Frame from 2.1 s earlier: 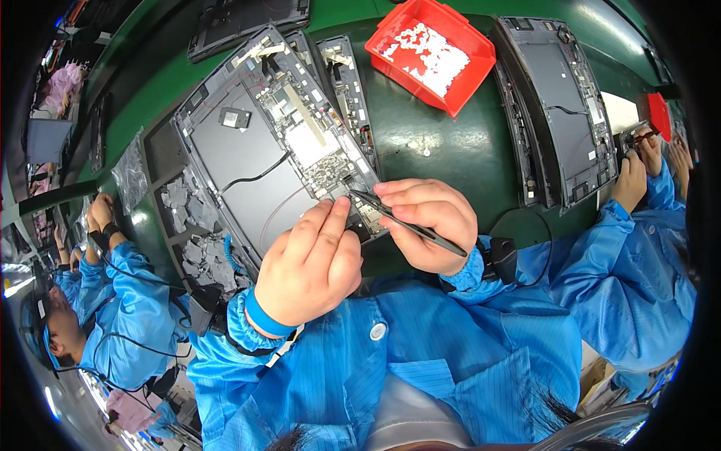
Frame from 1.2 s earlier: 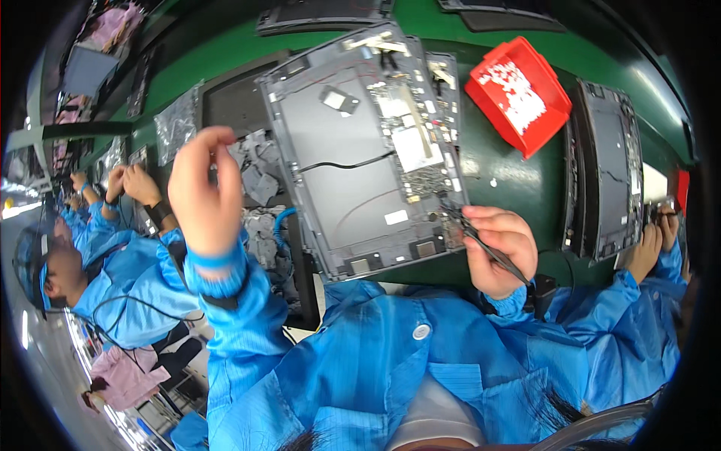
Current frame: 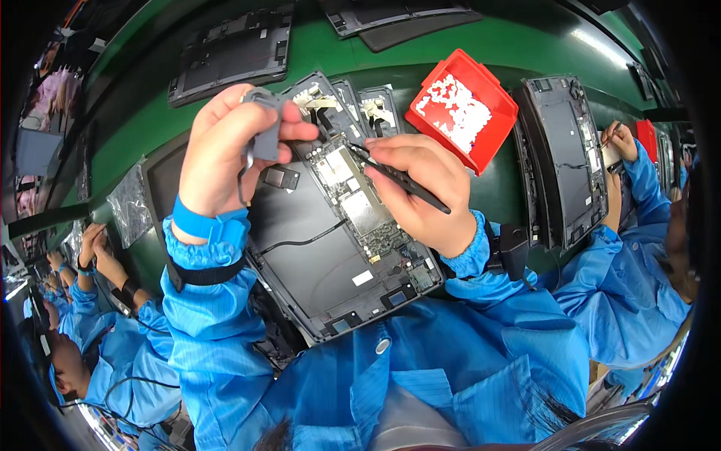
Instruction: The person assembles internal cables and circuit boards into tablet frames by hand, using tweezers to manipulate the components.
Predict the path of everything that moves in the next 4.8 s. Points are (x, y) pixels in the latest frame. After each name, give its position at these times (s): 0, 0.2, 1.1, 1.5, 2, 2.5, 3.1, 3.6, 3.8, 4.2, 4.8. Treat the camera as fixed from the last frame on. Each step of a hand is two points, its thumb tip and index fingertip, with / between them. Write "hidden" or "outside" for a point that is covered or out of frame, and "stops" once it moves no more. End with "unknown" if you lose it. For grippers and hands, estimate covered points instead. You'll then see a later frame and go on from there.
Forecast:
black tweezers: (400, 179) (406, 175) (420, 159) (423, 154) (425, 155) (416, 185) (435, 174) (426, 226) (438, 227) (525, 201) hidden
gray tablet frame with circuit board: (332, 225) (332, 225) (332, 225) (332, 225) (332, 225) (332, 225) (332, 225) (317, 227) (318, 231) (284, 223) outside
gray tablet frame with circuit board: (389, 12) (389, 12) (389, 12) (389, 12) (389, 12) (389, 12) (389, 12) (389, 12) (389, 12) (389, 12) (299, 10)
small gray plate with flex cable: (264, 122) (290, 107) (301, 108) (316, 102) (312, 106) (319, 108) (312, 104) (312, 104) (312, 104) hidden hidden
left hand: (267, 97)/(279, 101) (283, 112)/(281, 101) (297, 114)/(299, 94) (316, 108)/(310, 87) (314, 113)/(305, 92) (324, 126)/(294, 97) (314, 144)/(277, 68) (280, 265)/(235, 229) (258, 258)/(229, 226) (166, 209)/(191, 184) (259, 33)/(240, 42)
right hand: (375, 170)/(381, 154) (380, 166)/(386, 150) (391, 163)/(399, 144) (390, 152)/(400, 141) (395, 151)/(403, 142) (383, 170)/(402, 168) (405, 166)/(417, 148) (401, 217)/(403, 197) (409, 223)/(412, 198) (532, 165)/(484, 133) outside

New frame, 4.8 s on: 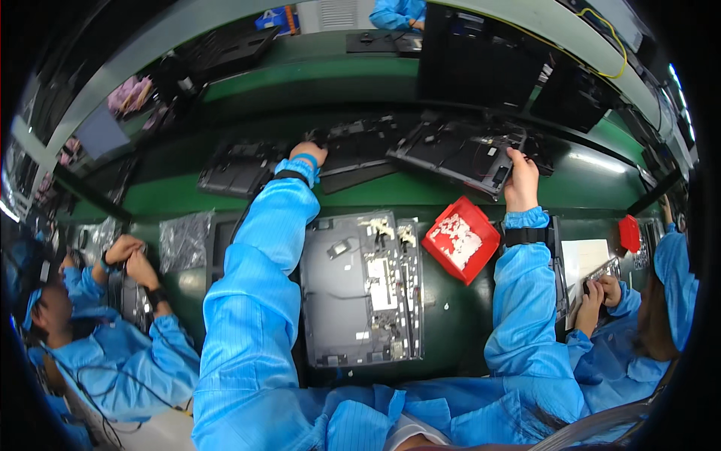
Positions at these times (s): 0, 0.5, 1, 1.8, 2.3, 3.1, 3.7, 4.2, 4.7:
black tweezers: hidden hidden hidden hidden (432, 322) (414, 335) (416, 345) (464, 263) (490, 284)
gray tablet frame with circuit board: (456, 152) (466, 158) (407, 155) (432, 215) stops
gray tablet frame with circuit board: (358, 142) (361, 135) (284, 116) (361, 271) (370, 300) (364, 285) stops
left hand: (327, 151)/(310, 153) (337, 152)/(325, 158) (238, 132)/(238, 128) (301, 210)/(309, 199) (358, 246)/(370, 231) (390, 313)/(389, 308) (386, 325)/(389, 319) (392, 317)/(396, 310) (390, 324)/(395, 315)
right hand: (508, 148)/(509, 147) (519, 150)/(519, 150) (468, 140)/(460, 140) (442, 269)/(436, 256) (412, 317)/(417, 305) (401, 325)/(409, 322) (402, 328)/(408, 324) (462, 267)/(460, 260) (470, 268)/(472, 268)

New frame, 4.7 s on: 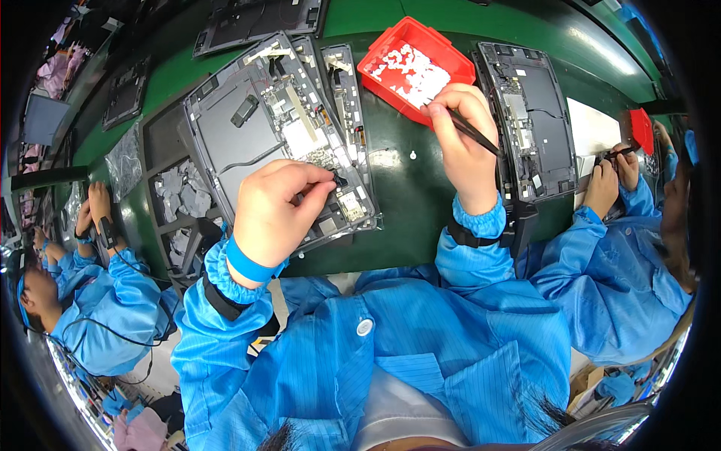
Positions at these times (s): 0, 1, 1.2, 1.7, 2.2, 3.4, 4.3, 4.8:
black tweezers: (467, 129) (393, 186) (391, 188) (385, 204) (399, 201) (394, 216) (410, 178) (339, 109)
left hand: (322, 189)/(324, 176) (316, 201)/(317, 193) (316, 202)/(318, 192) (334, 235)/(335, 222) (345, 241)/(346, 208) (148, 194)/(152, 177) (164, 188)/(157, 174) (178, 94)/(194, 74)
right hand: (433, 104)/(436, 104) (356, 204)/(364, 182) (354, 201)/(363, 181) (352, 201)/(361, 187) (360, 205)/(371, 191) (363, 209)/(381, 202) (373, 178)/(393, 160) (312, 107)/(322, 94)

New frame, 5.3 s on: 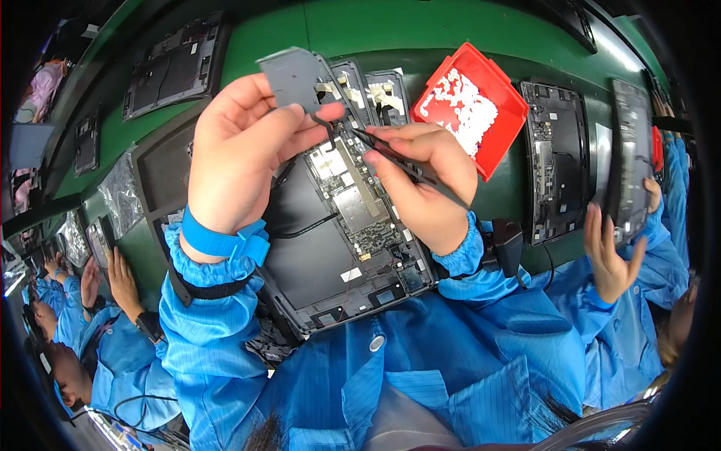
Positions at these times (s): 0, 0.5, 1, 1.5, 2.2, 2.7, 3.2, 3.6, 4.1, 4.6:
black tweezers: (412, 169) (422, 141) (422, 142) (423, 158) (403, 180) (397, 185) (434, 230) (418, 239) (506, 84) outside
gray tablet frame with circuit board: (327, 211) (327, 211) (327, 211) (327, 211) (327, 211) (327, 211) (318, 215) (305, 221) (221, 34) outside
small gray plate with flex cable: (291, 81) (275, 87) (280, 89) (286, 96) (294, 103) (295, 106) (293, 96) (293, 96) hidden hidden
left hand: (293, 101)/(304, 78) (288, 100)/(303, 92) (296, 100)/(301, 86) (299, 113)/(281, 61) (302, 110)/(284, 66) (317, 127)/(295, 66) (237, 206)/(194, 171) (240, 227)/(213, 201) (147, 57)/(159, 46) outside/(226, 5)
right hand: (371, 159)/(393, 148) (383, 143)/(406, 129) (381, 141)/(403, 136) (379, 148)/(400, 146) (363, 159)/(391, 163) (360, 163)/(387, 167) (403, 214)/(404, 199) (400, 228)/(397, 218) (456, 54)/(481, 23) outside

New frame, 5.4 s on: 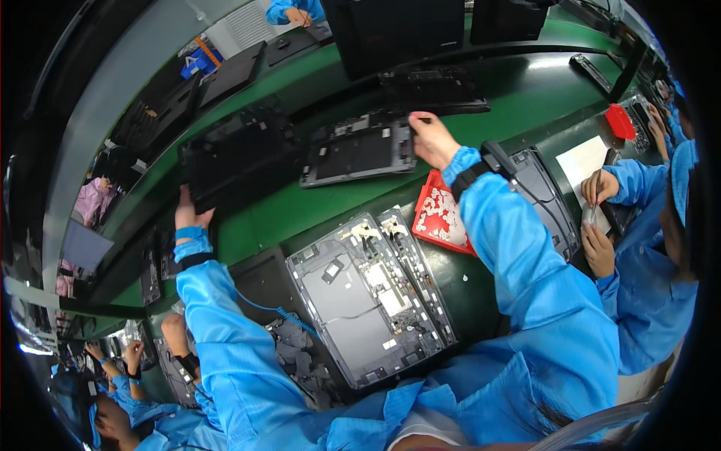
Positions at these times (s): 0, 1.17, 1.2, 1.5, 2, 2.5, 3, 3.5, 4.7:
black tweezers: hidden (476, 295) (480, 294) (444, 322) (432, 317) (505, 236) (460, 307) (462, 315) (464, 330)
gray tablet frame with circuit board: (358, 150) (270, 216) stops
gray tablet frame with circuit board: (237, 149) (368, 299) stops
left hand: (182, 183)/(195, 177) (366, 290)/(376, 277) (388, 302)/(400, 290) (406, 325)/(405, 319) (410, 315)/(411, 304) (407, 322)/(412, 315) (402, 330)/(408, 323) (413, 341)/(419, 331) (419, 361)/(418, 346)
right hand: (406, 116)/(408, 114) (453, 286)/(452, 280) (458, 284)/(455, 280) (428, 316)/(432, 311) (427, 307)/(431, 301) (476, 236)/(478, 230) (443, 320)/(448, 305) (443, 321)/(449, 311) (444, 331)/(457, 325)

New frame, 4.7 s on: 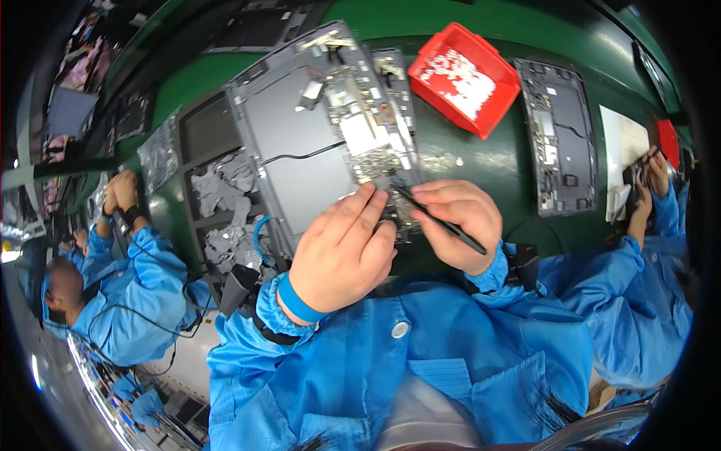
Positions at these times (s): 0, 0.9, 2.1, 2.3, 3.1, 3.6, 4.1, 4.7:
black tweezers: (442, 221) (429, 112) (411, 104) (400, 106) (424, 80) (426, 89) (421, 95) (412, 102)
small gray plate with flex cable: hidden hidden (193, 166) (198, 102) (314, 41) (324, 41) (322, 47) (327, 48)
left hand: (373, 242)/(376, 219) (238, 192)/(240, 184) (187, 172)/(182, 167) (180, 102)/(187, 85) (311, 43)/(314, 31) (322, 43)/(309, 24) (317, 47)/(324, 31) (322, 47)/(325, 36)
right hand: (416, 213)/(435, 208) (397, 112)/(414, 98) (384, 103)/(393, 85) (379, 104)/(388, 85) (407, 76)/(405, 72) (396, 82)/(409, 82) (389, 89)/(403, 88) (381, 91)/(403, 92)

